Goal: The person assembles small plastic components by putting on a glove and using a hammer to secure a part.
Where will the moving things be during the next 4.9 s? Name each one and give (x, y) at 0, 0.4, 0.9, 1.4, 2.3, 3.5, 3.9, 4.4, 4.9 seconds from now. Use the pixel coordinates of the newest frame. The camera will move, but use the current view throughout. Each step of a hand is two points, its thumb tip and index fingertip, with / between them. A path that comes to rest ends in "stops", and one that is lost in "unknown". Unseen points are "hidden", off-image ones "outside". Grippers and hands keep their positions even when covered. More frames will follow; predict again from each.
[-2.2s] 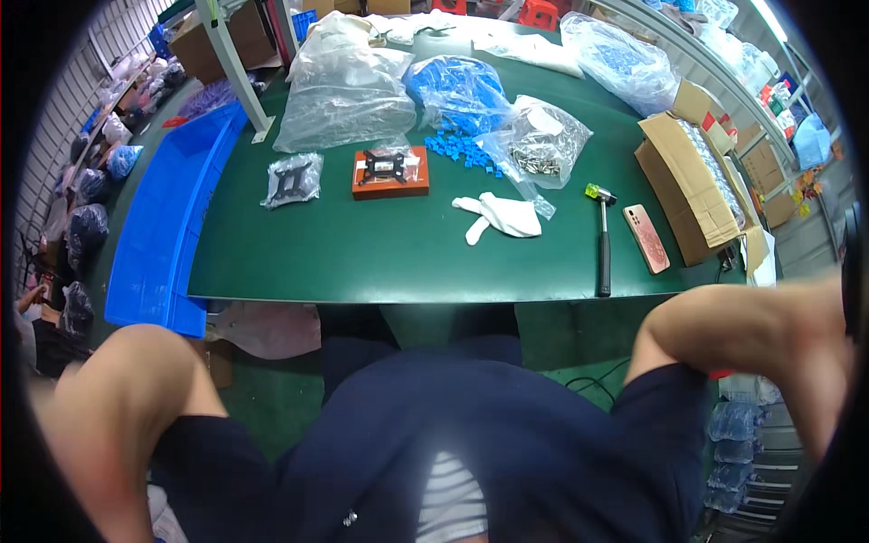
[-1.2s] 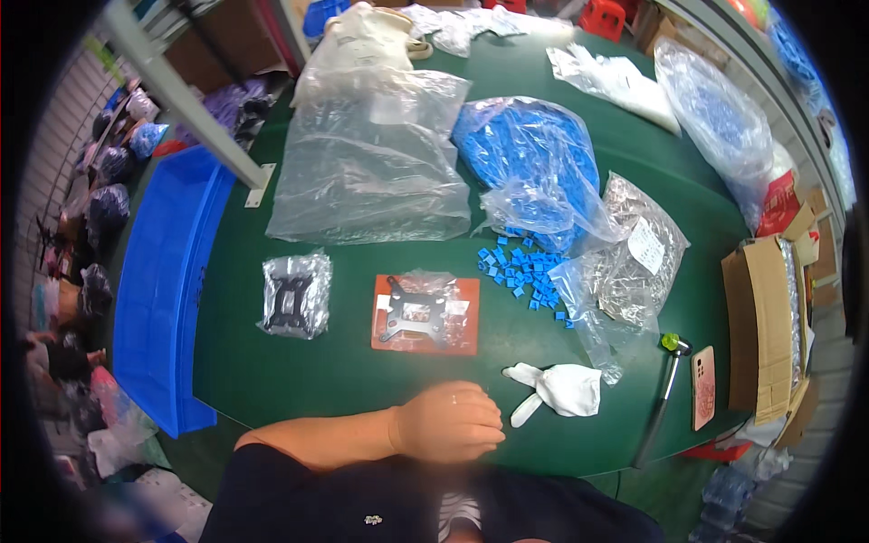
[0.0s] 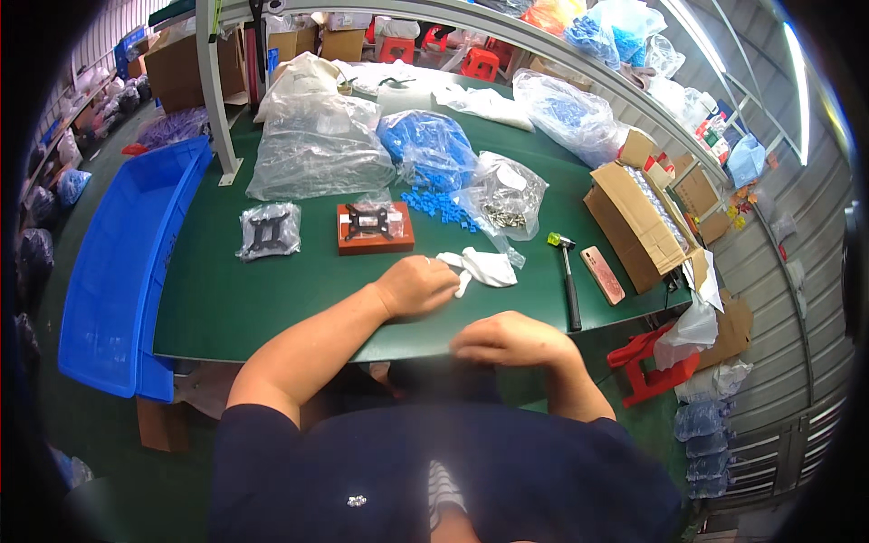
white glove: (486, 267) (486, 267) (486, 267) (486, 267) (486, 267) (486, 267) (486, 267) (490, 266) (419, 222)
left hand: (451, 290)/(452, 284) (453, 311)/(453, 303) (445, 307)/(447, 302) (446, 316)/(447, 309) (451, 312)/(451, 308) (452, 311)/(451, 310) (441, 300)/(446, 297) (436, 301)/(438, 297) (415, 221)/(406, 199)
right hand: (466, 355)/(456, 349) (495, 253)/(491, 250) (502, 225)/(502, 223) (500, 235)/(503, 224) (509, 224)/(508, 222) (390, 165)/(385, 158) (494, 244)/(494, 237) (494, 258)/(493, 247) (412, 217)/(395, 222)

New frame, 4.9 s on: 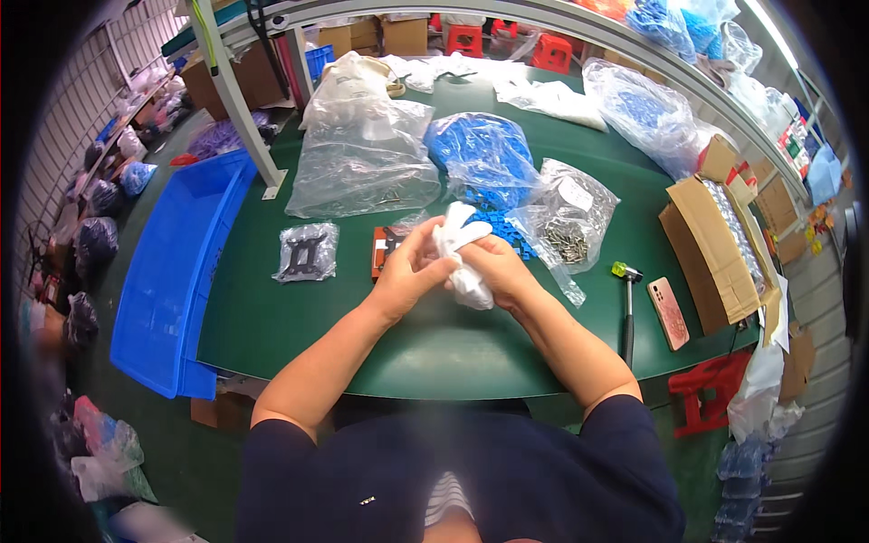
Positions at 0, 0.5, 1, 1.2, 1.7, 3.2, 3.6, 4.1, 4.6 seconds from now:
white glove: (459, 251) (442, 229) (455, 222) (408, 209) (471, 267) (458, 232) (437, 233) (444, 233) (439, 224)
left hand: (452, 253)/(449, 221) (434, 207)/(437, 195) (395, 204)/(397, 199) (368, 189)/(371, 183) (456, 257)/(458, 223) (436, 226)/(446, 213) (422, 214)/(425, 206) (440, 226)/(436, 211) (445, 237)/(435, 209)
right hand: (456, 242)/(439, 245) (457, 250)/(461, 231) (509, 209)/(503, 202) (534, 197)/(528, 193) (468, 246)/(460, 231) (496, 219)/(487, 208) (479, 237)/(478, 230) (471, 243)/(473, 233) (469, 249)/(469, 236)

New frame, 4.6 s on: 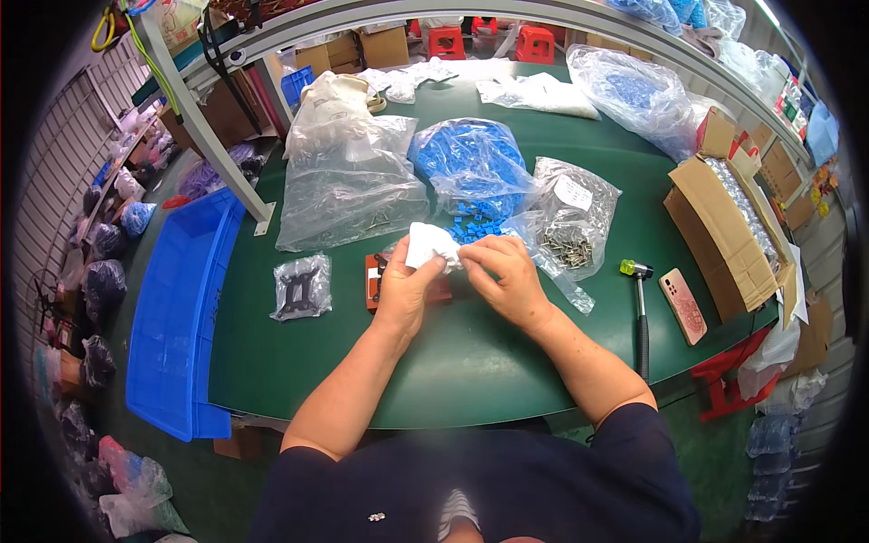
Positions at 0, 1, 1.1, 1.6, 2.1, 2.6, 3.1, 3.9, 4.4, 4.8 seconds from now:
white glove: (432, 246) (431, 246) (431, 247) (440, 246) (460, 271) (464, 280) (457, 263) (451, 278) (456, 293) (459, 293)
left hand: (440, 257)/(427, 229) (440, 255)/(427, 230) (441, 257)/(428, 231) (443, 253)/(427, 226) (467, 277)/(435, 231) (446, 262)/(449, 253) (459, 271)/(450, 262) (443, 260)/(452, 255) (448, 260)/(448, 257) (455, 267)/(453, 263)
right hand: (466, 268)/(464, 254) (466, 266)/(461, 255) (466, 267)/(463, 256) (495, 241)/(493, 234) (485, 246)/(479, 244) (472, 260)/(471, 247) (470, 259)/(468, 254) (484, 251)/(477, 252) (471, 258)/(459, 263) (469, 258)/(461, 257)

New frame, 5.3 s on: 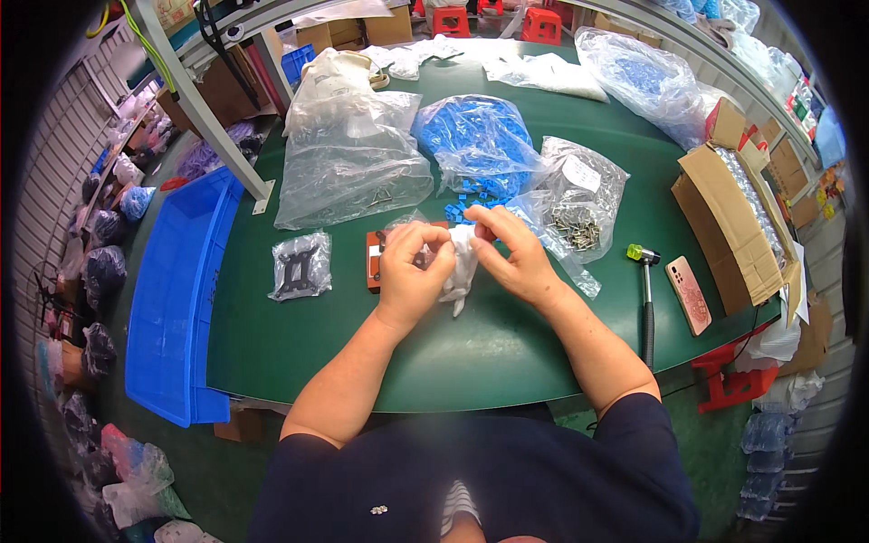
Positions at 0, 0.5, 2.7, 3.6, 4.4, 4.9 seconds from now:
white glove: (460, 263) (477, 221) (463, 232) (467, 228) (437, 234) (416, 236)
left hand: (449, 247)/(445, 245) (421, 225)/(423, 222) (441, 235)/(448, 228) (475, 265)/(465, 267) (424, 227)/(429, 240) (391, 218)/(419, 206)
right hand: (471, 239)/(468, 228) (503, 216)/(493, 213) (495, 214)/(484, 197) (473, 240)/(481, 234) (463, 264)/(464, 258) (434, 300)/(439, 288)

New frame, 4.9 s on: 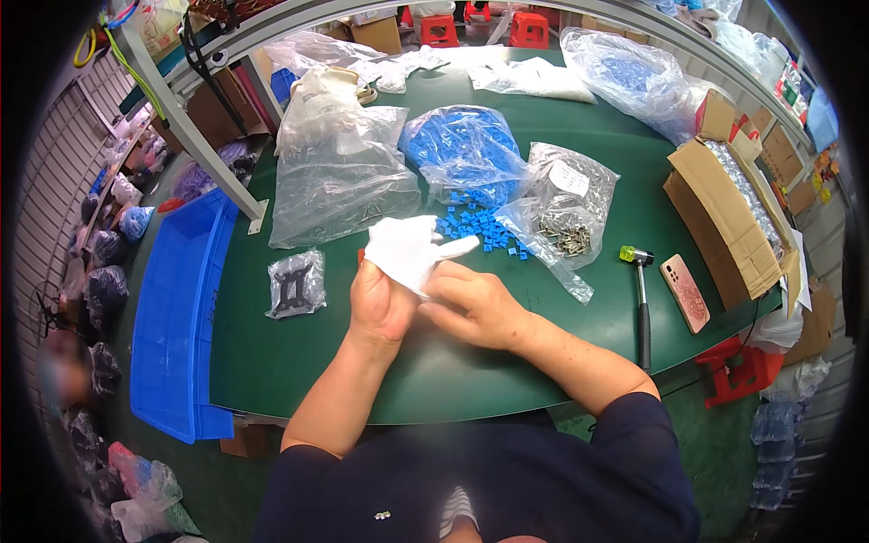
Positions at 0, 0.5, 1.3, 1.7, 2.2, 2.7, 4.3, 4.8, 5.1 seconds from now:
white glove: (405, 250) (403, 247) (392, 243) (383, 237) (359, 230) (397, 224) (332, 231) (331, 250) (320, 312)
left hand: (380, 233)/(407, 220) (428, 251)/(413, 215) (369, 226)/(404, 203) (362, 200)/(379, 172) (333, 185)/(406, 167) (349, 188)/(422, 167) (344, 185)/(348, 170) (298, 203)/(328, 173) (245, 257)/(313, 194)
right hand: (425, 313)/(429, 301) (426, 313)/(419, 296) (415, 299)/(402, 280) (420, 212)/(430, 175) (435, 192)/(446, 155) (455, 142)/(445, 151) (334, 297)/(332, 291) (342, 342)/(324, 335) (380, 296)/(367, 289)

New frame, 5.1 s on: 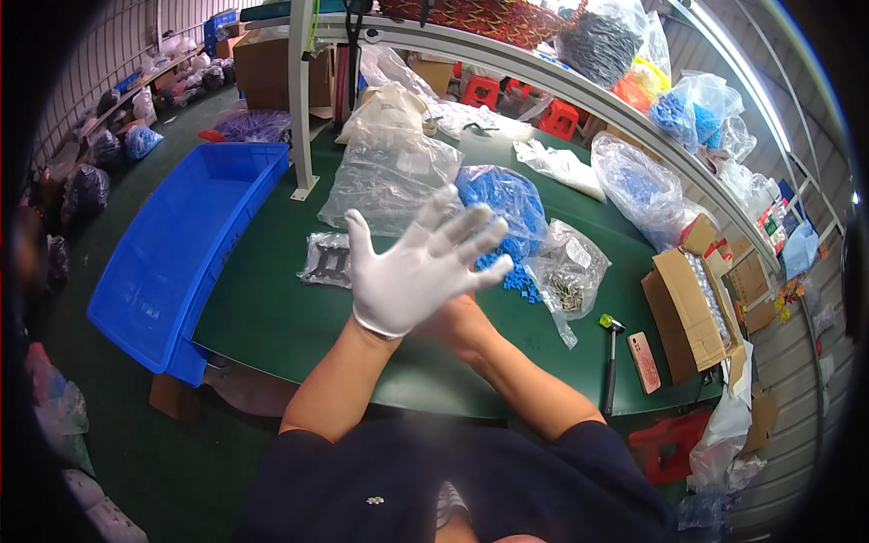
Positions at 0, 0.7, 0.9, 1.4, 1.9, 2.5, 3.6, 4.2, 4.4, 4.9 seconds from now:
white glove: (410, 276) (411, 359) (433, 390) (365, 286) (348, 275) (338, 277) (328, 260) (297, 240) (293, 244) (310, 256)
left hand: (350, 207)/(454, 184) (372, 331)/(495, 358) (522, 349)/(520, 309) (353, 215)/(373, 249) (381, 232)/(358, 209) (378, 251)/(354, 214) (355, 246)/(351, 233) (342, 227)/(308, 191) (347, 222)/(290, 186) (304, 208)/(309, 190)
right hand: (422, 292)/(405, 284) (379, 322)/(371, 326) (339, 321)/(332, 323) (347, 340)/(341, 342) (367, 333)/(377, 315) (369, 330)/(384, 319) (361, 303)/(360, 297) (321, 262)/(314, 255) (313, 253)/(306, 251) (293, 332)/(273, 324)

